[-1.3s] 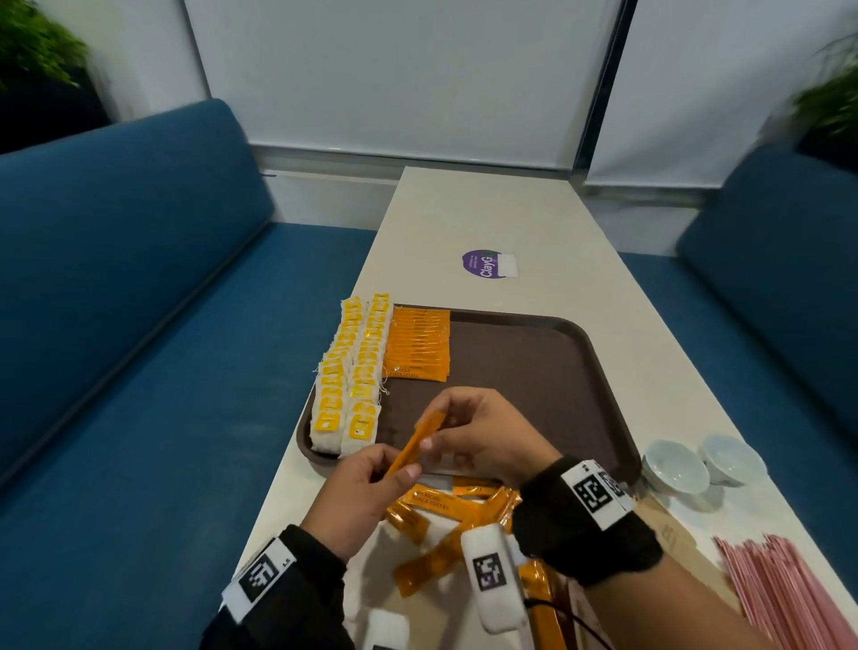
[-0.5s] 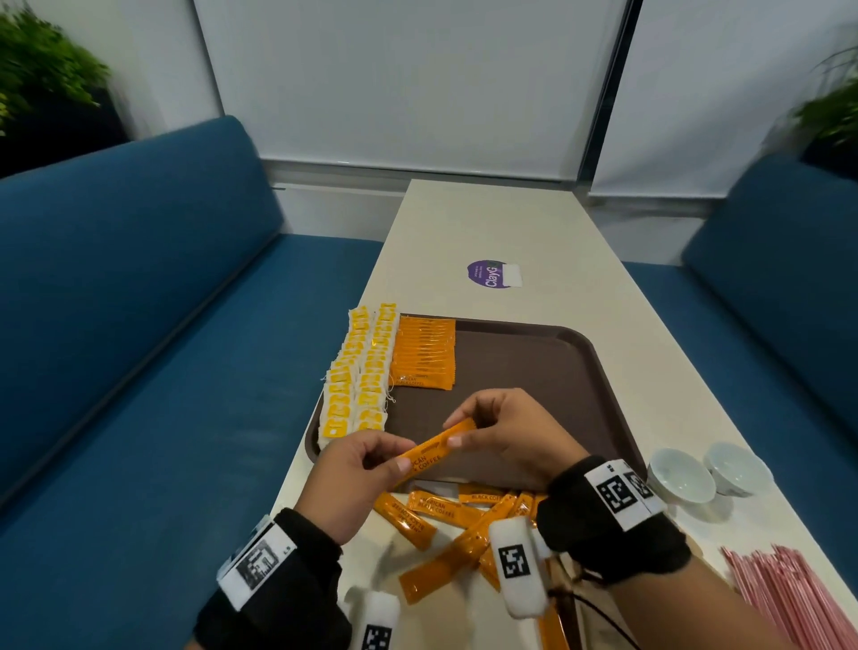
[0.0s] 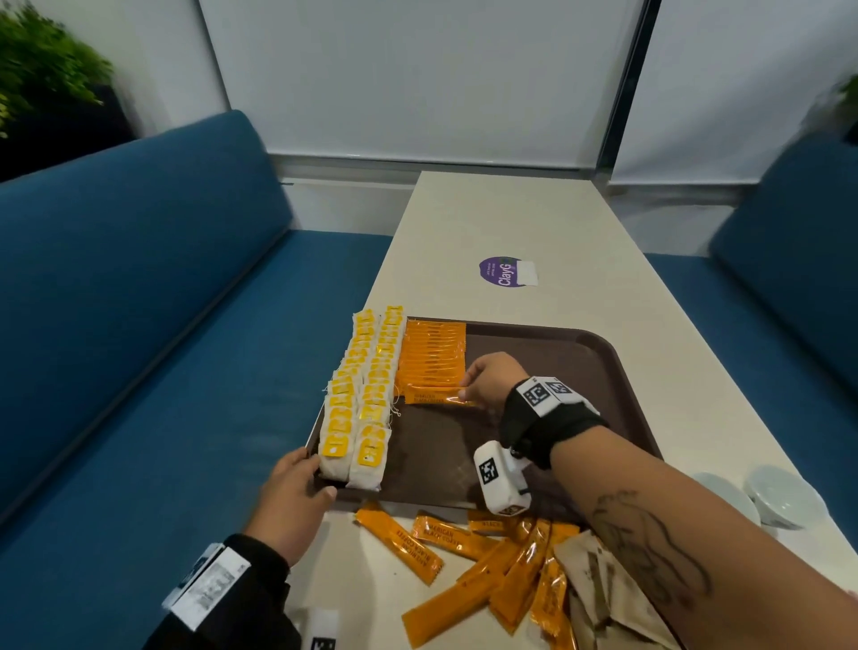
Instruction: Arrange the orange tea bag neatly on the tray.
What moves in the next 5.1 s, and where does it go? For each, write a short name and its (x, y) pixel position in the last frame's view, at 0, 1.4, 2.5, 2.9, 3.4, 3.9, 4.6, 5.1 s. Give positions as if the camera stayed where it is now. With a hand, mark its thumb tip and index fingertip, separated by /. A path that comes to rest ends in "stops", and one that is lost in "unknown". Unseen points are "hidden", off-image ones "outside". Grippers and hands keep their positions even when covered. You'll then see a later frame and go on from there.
bunch of orange tea sachets: (485, 570) (478, 606) (475, 596) (485, 615) (483, 615) (451, 619) (440, 617) (445, 612)
left hand: (330, 485)/(332, 456) outside/(467, 578) outside/(465, 528) outside/(481, 533) (461, 637)/(469, 544) outside/(413, 533) (431, 603)/(429, 584) (451, 627)/(436, 571)
right hand: (458, 393)/(463, 388) (524, 585)/(513, 580) outside (524, 586)/(500, 560) (541, 635)/(532, 604) (470, 602)/(489, 540) (435, 587)/(442, 549) (444, 597)/(436, 577)

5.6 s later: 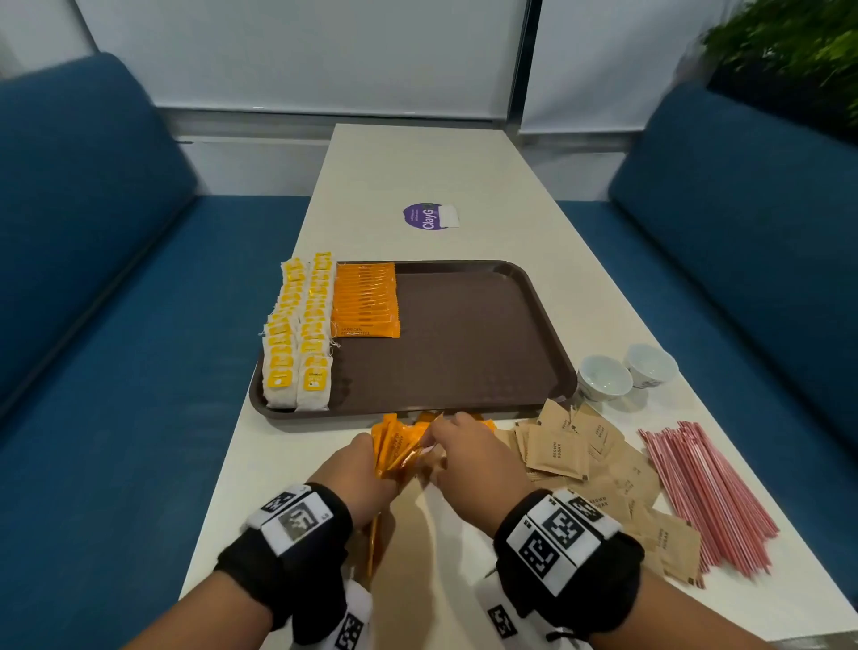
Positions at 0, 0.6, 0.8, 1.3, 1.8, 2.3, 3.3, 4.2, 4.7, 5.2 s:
bunch of orange tea sachets: (386, 469) (373, 461) (388, 461) (376, 440) (356, 457) (361, 430) (336, 455) (346, 449) (316, 448) (328, 411)
orange tea sachet: (418, 406) (428, 390) (436, 380) (435, 369) (432, 384) (389, 417) hidden hidden hidden hidden
orange tea sachet: hidden hidden hidden (436, 441) (436, 441) (436, 441) (397, 451) (351, 429) hidden hidden
orange tea sachet: hidden hidden hidden hidden hidden hidden hidden (402, 448) (398, 467) (373, 396)
left hand: (401, 479)/(392, 473) (389, 450)/(400, 433) (399, 449)/(410, 438) (397, 432)/(390, 419) (388, 416)/(378, 425) (386, 380)/(390, 392) (357, 429)/(358, 404) (382, 414)/(378, 386) (346, 420)/(338, 398) (359, 389)/(337, 365)
right hand: (434, 461)/(417, 438) (418, 421)/(398, 369) (418, 417)/(391, 375) (412, 387)/(399, 360) (453, 385)/(444, 365) (386, 444)/(386, 418) (438, 443)/(426, 428) (374, 397)/(363, 397) (405, 462)/(409, 445) (381, 385)/(383, 381)

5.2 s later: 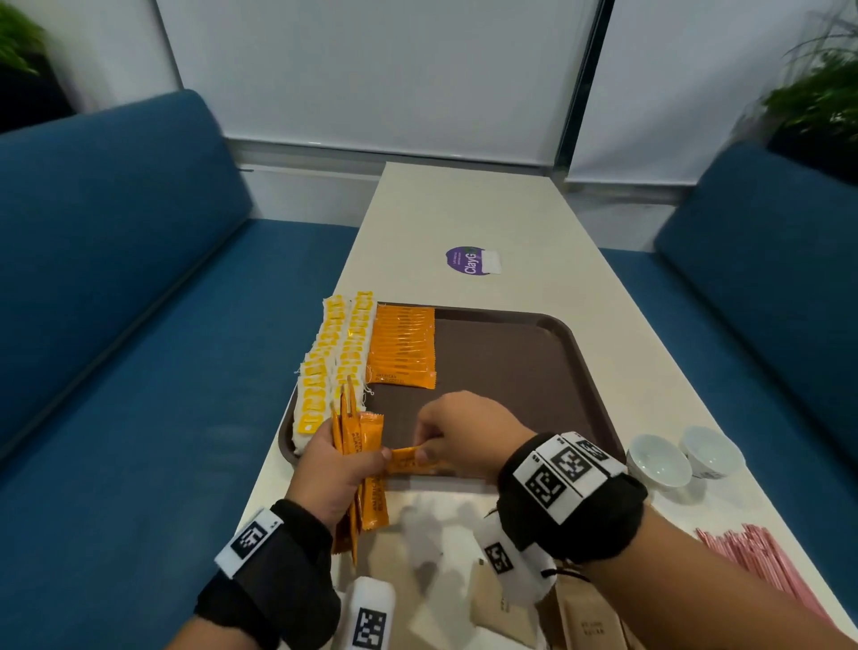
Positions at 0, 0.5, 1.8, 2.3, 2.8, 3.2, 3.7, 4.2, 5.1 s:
bunch of orange tea sachets: (357, 469) (356, 475) (354, 475) (350, 468) (330, 479) (332, 490) (334, 491) (342, 492) (347, 499)
orange tea sachet: (406, 461) (398, 383) (399, 384) (399, 384) (399, 384) hidden hidden hidden hidden
orange tea sachet: hidden hidden (378, 441) (383, 462) (401, 438) (409, 380) (399, 385) (398, 392) (382, 390)
left hand: (391, 448)/(370, 418) (382, 438)/(365, 419) (376, 425)/(375, 419) (401, 479)/(381, 433) (386, 458)/(362, 416) (347, 430)/(352, 426) (349, 437)/(359, 433) (363, 445)/(371, 432) (360, 448)/(369, 438)
right hand: (415, 448)/(416, 443) (402, 378)/(411, 372) (395, 467)/(404, 466) (389, 463)/(400, 417) (425, 425)/(418, 412) (434, 381)/(434, 374) (407, 380)/(429, 371) (414, 392)/(429, 373) (394, 373)/(401, 371)

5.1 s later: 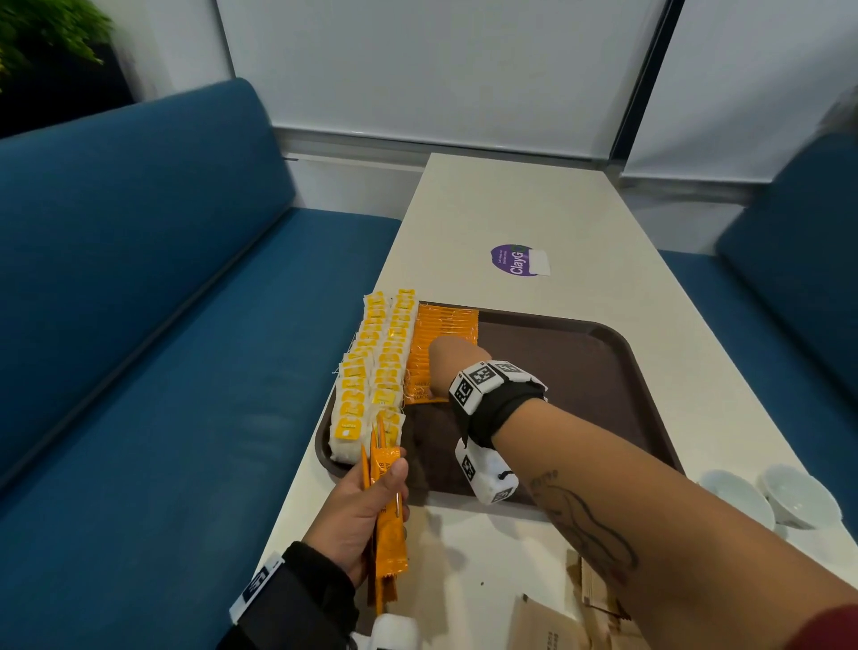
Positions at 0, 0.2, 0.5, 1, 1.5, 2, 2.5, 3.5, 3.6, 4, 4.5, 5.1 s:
bunch of orange tea sachets: (385, 516) (387, 510) (387, 483) (369, 503) (367, 504) (369, 505) (370, 505) (374, 505) (372, 507) (371, 507) (371, 509) (381, 492)
orange tea sachet: (422, 397) (433, 399) (445, 399) hidden hidden hidden hidden hidden hidden hidden hidden hidden
orange tea sachet: hidden hidden (403, 485) (462, 405) (438, 401) (435, 405) (426, 403) (428, 392) (427, 394) (428, 397) (429, 401) (443, 409)
left hand: (401, 464)/(409, 450) (405, 450)/(411, 442) (408, 437)/(411, 423) (394, 454)/(387, 442) (391, 455)/(385, 443) (389, 450)/(388, 443) (391, 456)/(390, 445) (395, 456)/(394, 443) (395, 457)/(392, 444) (393, 461)/(390, 446) (377, 450)/(391, 447) (394, 446)/(416, 435)
right hand: (435, 379)/(443, 378) (418, 385)/(428, 383) (401, 517)/(420, 506) (477, 399)/(475, 393) (446, 395)/(458, 374) (437, 405)/(447, 388) (441, 390)/(449, 392) (423, 398)/(462, 352) (427, 397)/(459, 347) (439, 385)/(455, 346) (418, 392)/(450, 344) (422, 493)/(438, 473)

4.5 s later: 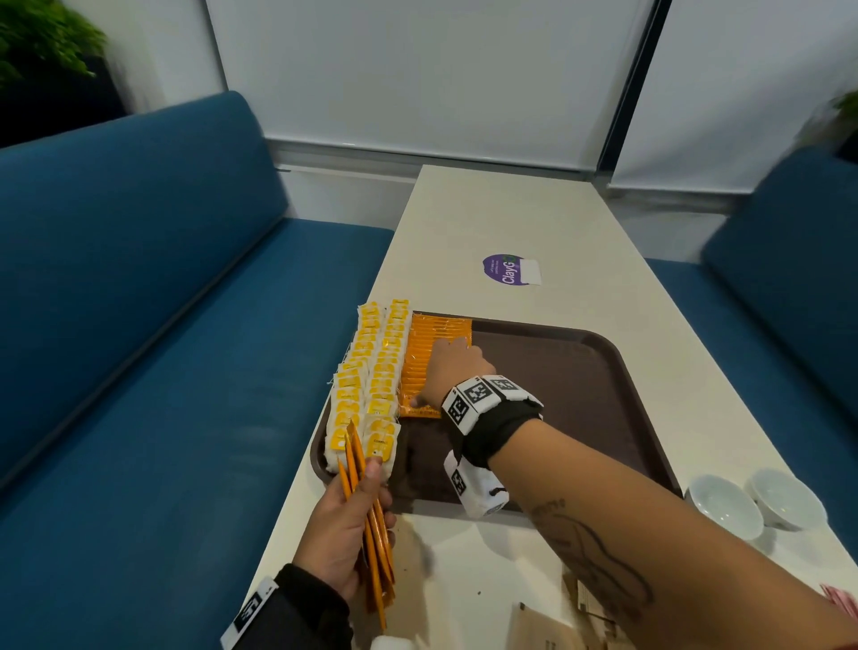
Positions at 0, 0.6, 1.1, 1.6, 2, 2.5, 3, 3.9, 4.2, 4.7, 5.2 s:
bunch of orange tea sachets: (367, 520) (377, 502) (383, 502) (376, 488) (384, 493) (354, 507) (347, 511) (365, 507) (372, 520) (364, 530) (352, 522)
orange tea sachet: hidden (415, 480) (428, 469) (440, 453) (446, 438) (451, 419) (430, 414) (435, 423) stops
orange tea sachet: hidden (451, 575) (494, 558) (494, 558) (494, 558) (494, 558) (494, 558) (494, 558) hidden hidden hidden
left hand: (373, 460)/(387, 457) (389, 456)/(411, 445) (390, 450)/(401, 450) (402, 442)/(404, 438) (411, 450)/(405, 446) (387, 464)/(382, 451) (379, 470)/(376, 457) (390, 459)/(393, 455) (398, 472)/(404, 465) (393, 482)/(399, 476) (386, 480)/(385, 473)
right hand: (412, 401)/(444, 353) (419, 503)/(434, 483) (446, 472)/(425, 457) (471, 453)/(474, 467) (428, 458)/(431, 452) (474, 413)/(469, 411) (443, 398)/(448, 399) (438, 461)/(453, 449) (453, 506)/(452, 512) (437, 550)/(441, 543) (440, 521)/(432, 521)

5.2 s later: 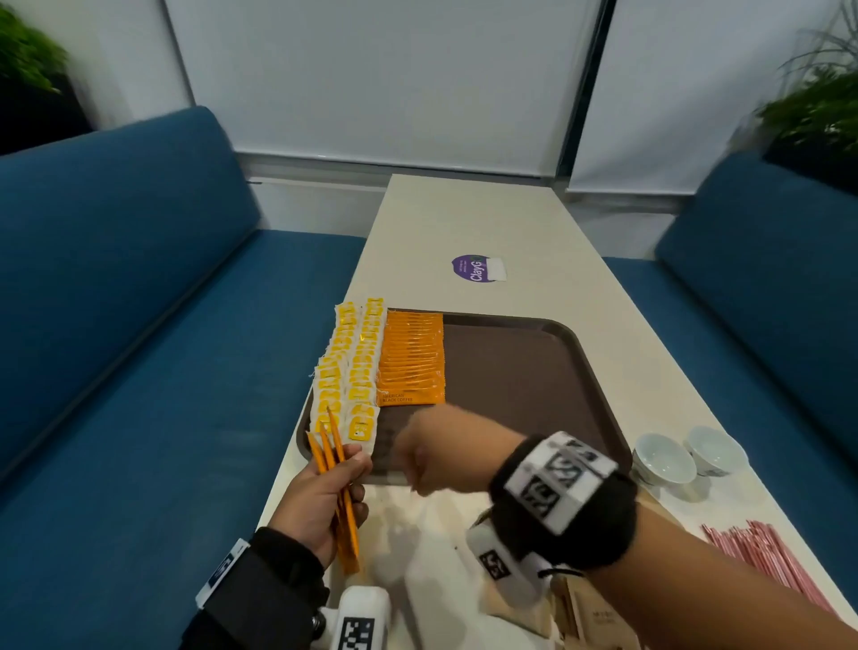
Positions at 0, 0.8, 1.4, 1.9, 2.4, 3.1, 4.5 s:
bunch of orange tea sachets: (338, 490) (350, 443) (390, 467) (360, 452) (337, 471) (347, 479) (359, 449)
orange tea sachet: hidden (413, 425) (449, 403) (427, 419) (417, 404) (410, 406) hidden
left hand: (367, 452)/(366, 446) (380, 417)/(368, 406) (426, 434)/(415, 421) (392, 423)/(385, 416) (362, 417)/(368, 421) (370, 427)/(381, 426) (394, 419)/(386, 406)
right hand: (416, 481)/(409, 482) (448, 413)/(440, 418) (447, 400)/(442, 360) (444, 414)/(445, 408) (426, 397)/(432, 392) (413, 406)/(429, 383) (444, 394)/(444, 371)

